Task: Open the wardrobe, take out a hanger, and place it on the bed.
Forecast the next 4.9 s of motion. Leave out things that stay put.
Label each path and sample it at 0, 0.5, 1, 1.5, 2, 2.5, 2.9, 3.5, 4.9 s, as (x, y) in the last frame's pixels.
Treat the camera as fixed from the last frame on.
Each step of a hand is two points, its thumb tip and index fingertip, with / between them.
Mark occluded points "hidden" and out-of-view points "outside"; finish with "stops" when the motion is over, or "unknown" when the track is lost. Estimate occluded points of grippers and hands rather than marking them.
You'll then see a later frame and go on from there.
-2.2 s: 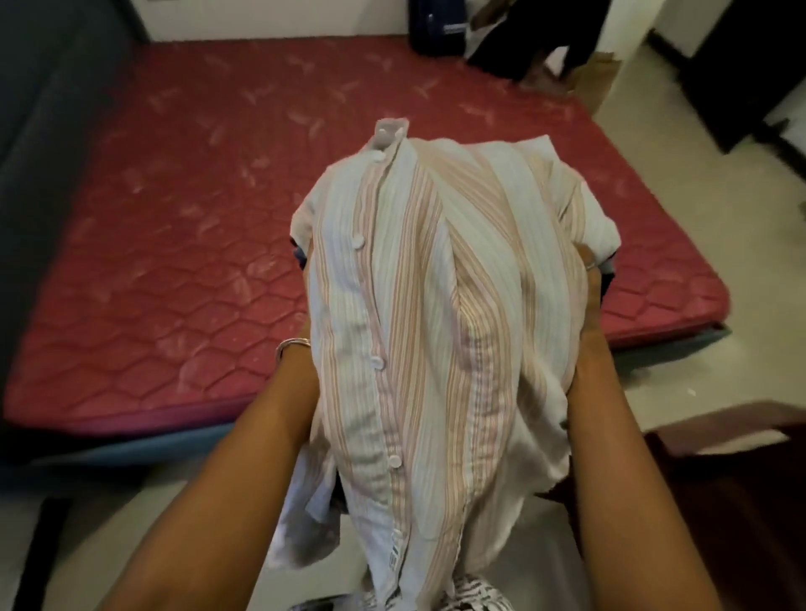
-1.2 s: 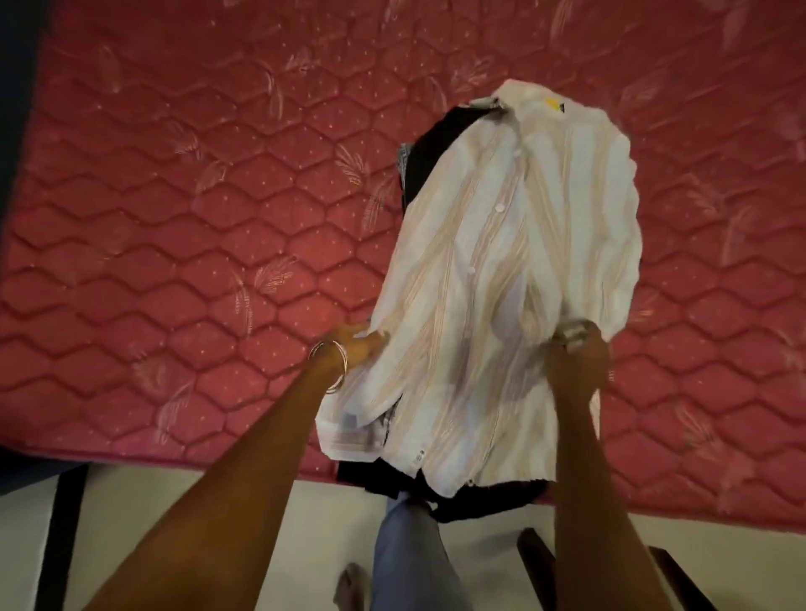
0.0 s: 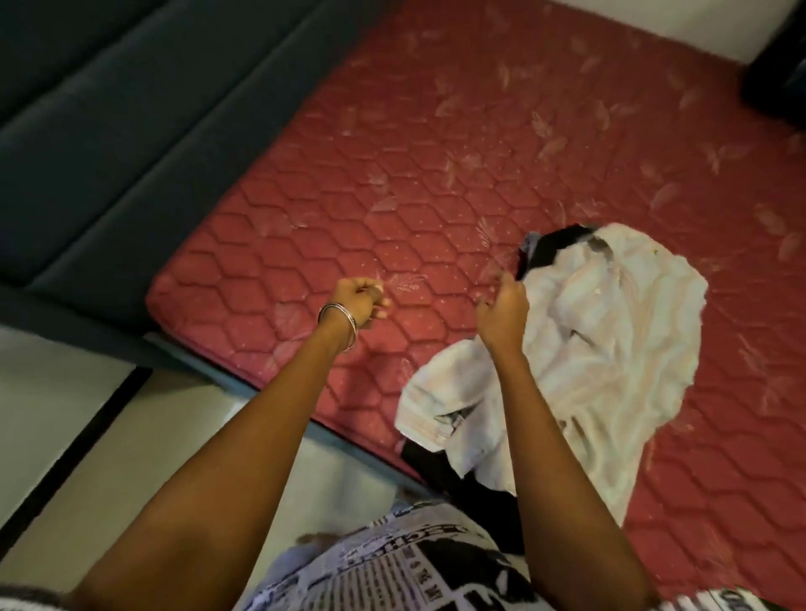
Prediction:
left hand: (378, 289)/(384, 286) outside unknown
right hand: (483, 302)/(491, 279) outside unknown

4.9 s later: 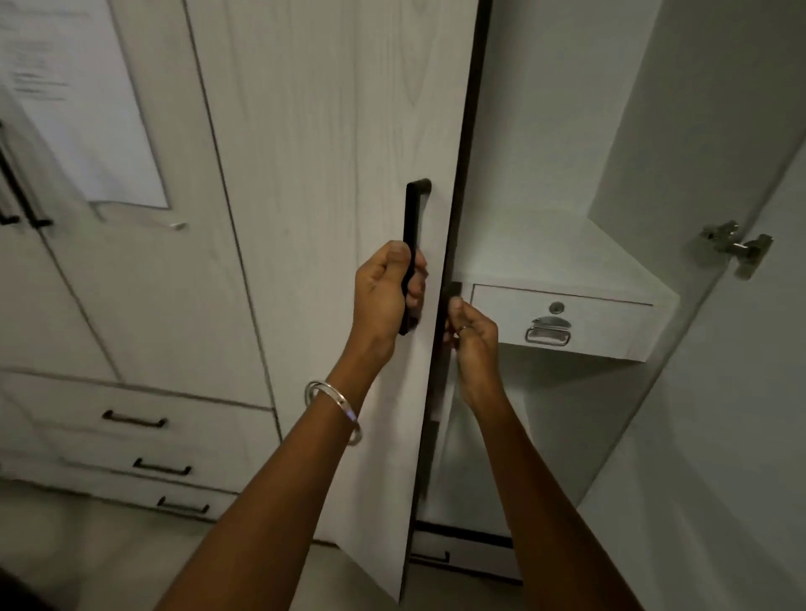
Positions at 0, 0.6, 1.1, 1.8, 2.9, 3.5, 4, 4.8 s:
white wardrobe door with black handle: (340, 252) (197, 365) (41, 328) (100, 296) (100, 296) (100, 296) (100, 296) hidden
bunch of green and peach hangers: hidden (383, 226) (383, 226) (383, 226) (367, 229) (373, 229) (373, 218) (634, 432)
left hand: (401, 244)/(424, 267) (41, 327)/(132, 346) outside outside/(15, 298) (333, 213)/(323, 217) (344, 214)/(339, 216) (356, 190)/(355, 201) (625, 357)/(611, 370)
right hand: (451, 301)/(431, 303) (195, 401)/(187, 365) outside (136, 404)/(113, 371) (368, 215)/(397, 220) (390, 227)/(395, 224) (399, 211)/(398, 205) (703, 437)/(692, 441)

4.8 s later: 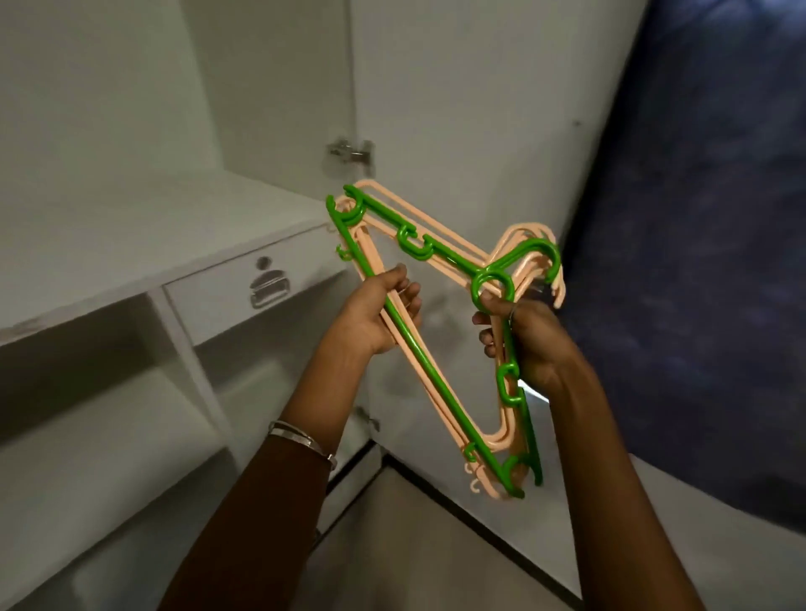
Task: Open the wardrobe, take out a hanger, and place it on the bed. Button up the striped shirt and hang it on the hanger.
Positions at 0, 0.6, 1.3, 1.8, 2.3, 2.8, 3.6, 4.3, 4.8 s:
bunch of green and peach hangers: (441, 321) outside hidden hidden outside outside outside stops
left hand: (408, 269)/(406, 284) outside unknown
right hand: (477, 299)/(472, 306) outside unknown

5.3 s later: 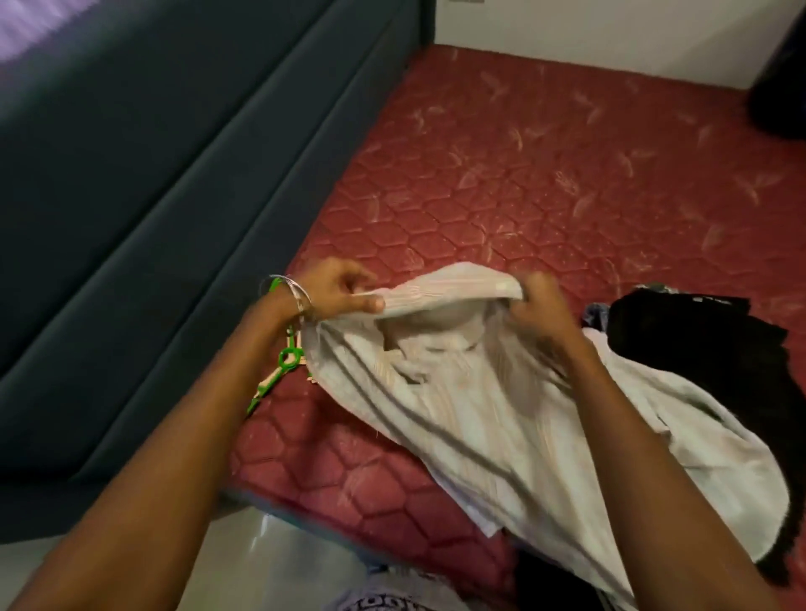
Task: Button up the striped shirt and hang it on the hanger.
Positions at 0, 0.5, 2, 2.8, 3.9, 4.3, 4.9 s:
pink and white striped shirt: (504, 409) (407, 406) (429, 381) (418, 376) (406, 378) (405, 385) (409, 396)
left hand: (387, 312)/(381, 282) (306, 296)/(304, 294) (323, 282)/(295, 254) (358, 421)/(362, 420) (399, 527)/(392, 480) (405, 500)/(411, 474) outside
right hand: (500, 298)/(498, 296) (394, 269)/(395, 245) (453, 240)/(466, 207) (480, 395)/(495, 403) (492, 522)/(492, 483) (488, 498)/(498, 497) (506, 540)/(495, 521)

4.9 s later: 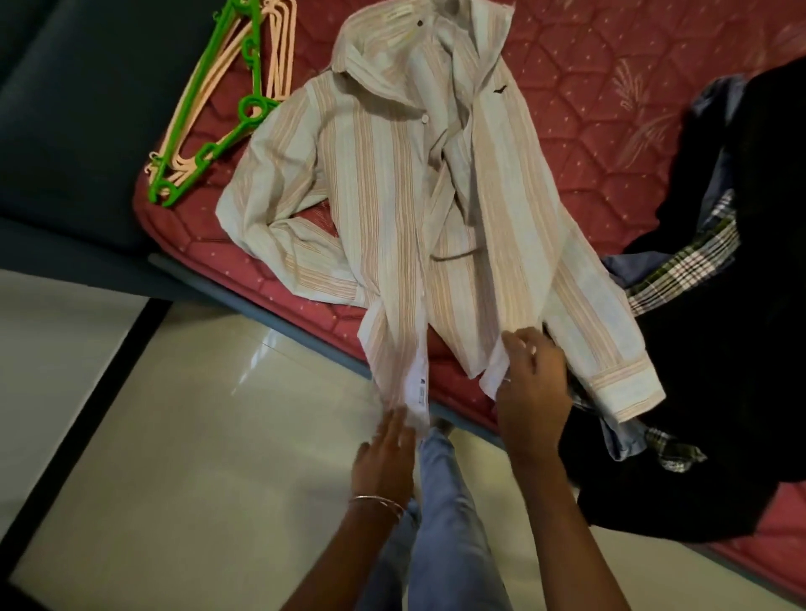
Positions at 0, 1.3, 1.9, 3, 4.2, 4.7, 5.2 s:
pink and white striped shirt: (422, 195) (430, 225) (441, 238) (432, 241) stops
left hand: (407, 465)/(413, 448) (445, 347)/(446, 349) (450, 351)/(449, 354) (456, 340)/(452, 353) (460, 350)/(459, 355) (466, 343)/(463, 351) (460, 338)/(461, 348)
right hand: (523, 359)/(513, 336) (460, 364)/(458, 353) (470, 374)/(464, 359) (464, 364)/(466, 357) (466, 362)/(467, 356) (465, 358)/(472, 352) (470, 351)/(470, 347)

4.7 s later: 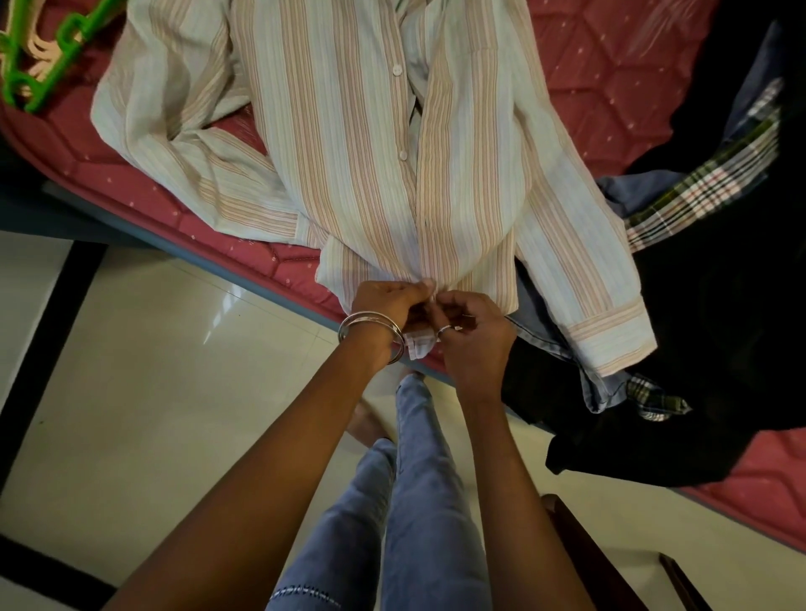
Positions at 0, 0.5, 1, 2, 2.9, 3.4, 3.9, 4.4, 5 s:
pink and white striped shirt: (397, 145) (394, 149) (394, 155) (391, 138) (386, 125) (392, 115) (388, 115) stops
left hand: (435, 284)/(431, 294) (428, 279)/(429, 290) (417, 291)/(420, 298) (400, 233)/(399, 226) (406, 231)/(409, 230) (420, 231)/(422, 228) (418, 224)/(419, 218) (404, 223)/(404, 202) (382, 153)/(391, 150)
right hand: (433, 303)/(442, 296) (439, 295)/(439, 289) (438, 294)/(432, 293) (431, 237)/(442, 237) (425, 247)/(415, 228) (425, 229)/(424, 224) (421, 241)/(425, 234) (422, 226)/(422, 228) (408, 170)/(436, 163)

